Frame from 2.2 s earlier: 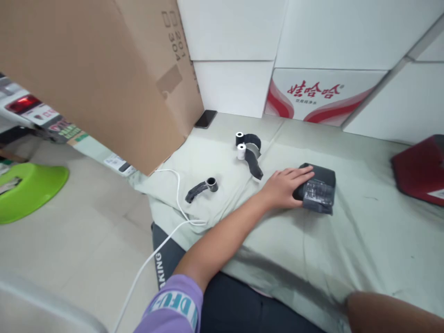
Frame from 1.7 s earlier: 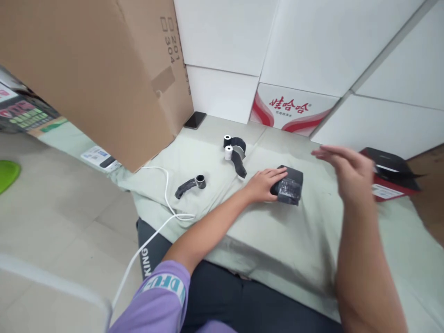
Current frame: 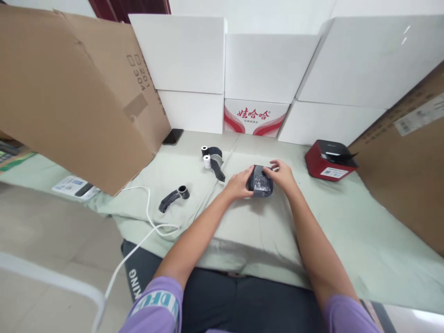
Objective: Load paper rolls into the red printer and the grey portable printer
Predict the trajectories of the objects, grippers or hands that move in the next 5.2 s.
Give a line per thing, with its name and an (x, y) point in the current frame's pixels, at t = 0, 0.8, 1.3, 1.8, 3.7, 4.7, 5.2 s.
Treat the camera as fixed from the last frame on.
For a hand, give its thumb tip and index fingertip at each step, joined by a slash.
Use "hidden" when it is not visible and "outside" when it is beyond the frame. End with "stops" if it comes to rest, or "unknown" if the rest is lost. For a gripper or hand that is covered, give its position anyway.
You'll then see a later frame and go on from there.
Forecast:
grey portable printer: (261, 181) (332, 197) (346, 200) stops
red printer: (330, 161) (330, 161) (334, 160) (333, 156) (268, 178) stops
black paper roll with white end: hidden hidden hidden hidden (269, 169) (197, 173) (199, 175)
left hand: (255, 192)/(256, 165) (257, 192)/(254, 165) (288, 169)/(285, 161) (322, 152)/(317, 144) (266, 169)/(272, 171) (196, 178)/(198, 171) (185, 193)/(185, 185)
right hand: (261, 168)/(267, 163) (317, 192)/(334, 179) (358, 157)/(355, 161) (341, 154)/(340, 158) (284, 159)/(277, 164) (285, 158)/(279, 167) (285, 158)/(280, 167)

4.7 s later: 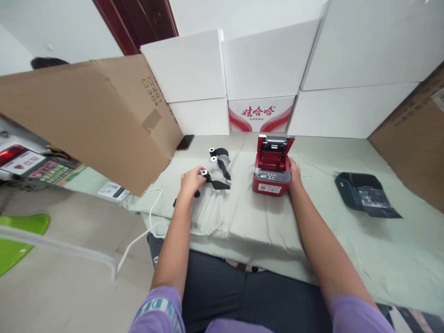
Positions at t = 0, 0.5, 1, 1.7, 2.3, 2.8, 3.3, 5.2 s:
thin black paper roll with dark core: (195, 193) (192, 189) (258, 155) (271, 171) hidden hidden hidden hidden
left hand: (204, 179)/(206, 172) (195, 192)/(195, 186) (258, 156)/(254, 153) (275, 166)/(272, 166) (273, 164)/(272, 166) (259, 164)/(257, 152) (260, 165)/(259, 153) (259, 165)/(258, 158)
right hand: (289, 153)/(285, 162) (290, 153)/(286, 163) (289, 155)/(284, 161) (291, 151)/(288, 145) (287, 161)/(288, 157) (286, 164)/(284, 151) (285, 166)/(282, 152) (283, 165)/(284, 155)

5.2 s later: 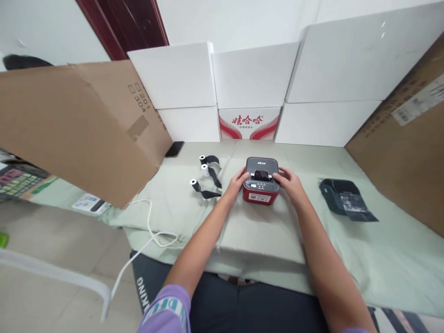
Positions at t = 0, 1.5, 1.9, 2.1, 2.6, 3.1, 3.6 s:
grey portable printer: (343, 198) (346, 198) (264, 184) (248, 187) stops
red printer: (261, 180) (322, 158) stops
left hand: (249, 173)/(248, 165) (337, 224)/(328, 184) (259, 201)/(259, 171) (241, 203)/(243, 175) (244, 203)/(244, 182) stops
right hand: (272, 173)/(273, 163) (352, 185)/(347, 184) (273, 173)/(270, 167) (255, 175)/(254, 171) (258, 178)/(258, 172) stops

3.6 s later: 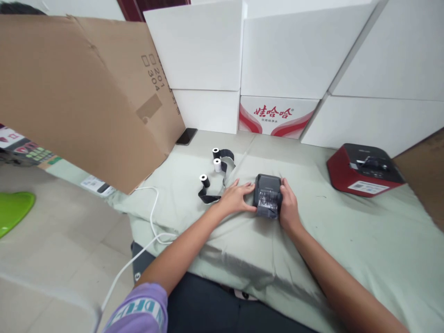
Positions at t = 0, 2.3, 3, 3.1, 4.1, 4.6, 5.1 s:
grey portable printer: (268, 194) (264, 194) (262, 194) (259, 193) (263, 193) (265, 192) (269, 197)
black paper roll with white end: (205, 180) (205, 180) (205, 180) (205, 180) (205, 181) (232, 169) (268, 170)
small paper roll with scuffed black tail: hidden hidden (248, 141) (215, 144) (205, 166) stops

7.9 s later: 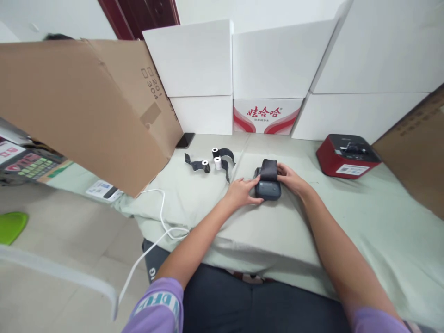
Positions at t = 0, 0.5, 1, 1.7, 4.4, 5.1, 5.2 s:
grey portable printer: (268, 183) (268, 179) (311, 187) (382, 199) stops
red printer: (347, 156) (347, 156) (347, 156) (347, 156) (270, 179) stops
left hand: (261, 201)/(259, 176) (262, 201)/(252, 168) (259, 196)/(252, 169) (257, 193)/(254, 171) (253, 170)/(256, 166) (260, 170)/(269, 170) (263, 170)/(272, 172)
right hand: (270, 175)/(270, 168) (259, 188)/(281, 173) unknown

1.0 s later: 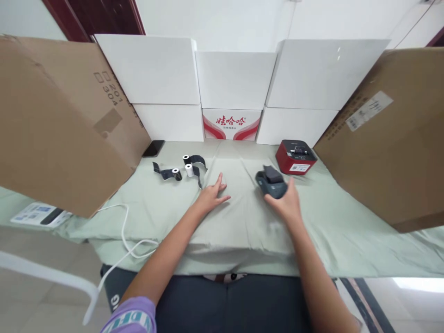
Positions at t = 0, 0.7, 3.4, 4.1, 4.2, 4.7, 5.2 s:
grey portable printer: (269, 184) (316, 188) stops
red printer: (296, 157) (296, 157) (237, 181) stops
thin black paper roll with dark core: hidden hidden (236, 168) (237, 173) (239, 174) (234, 166) (166, 181)
left hand: (229, 198)/(222, 173) (228, 195)/(223, 175) (221, 174)/(224, 170) (228, 173)/(236, 173) (231, 173)/(239, 174) (232, 169)/(234, 162) (172, 181)/(166, 172)

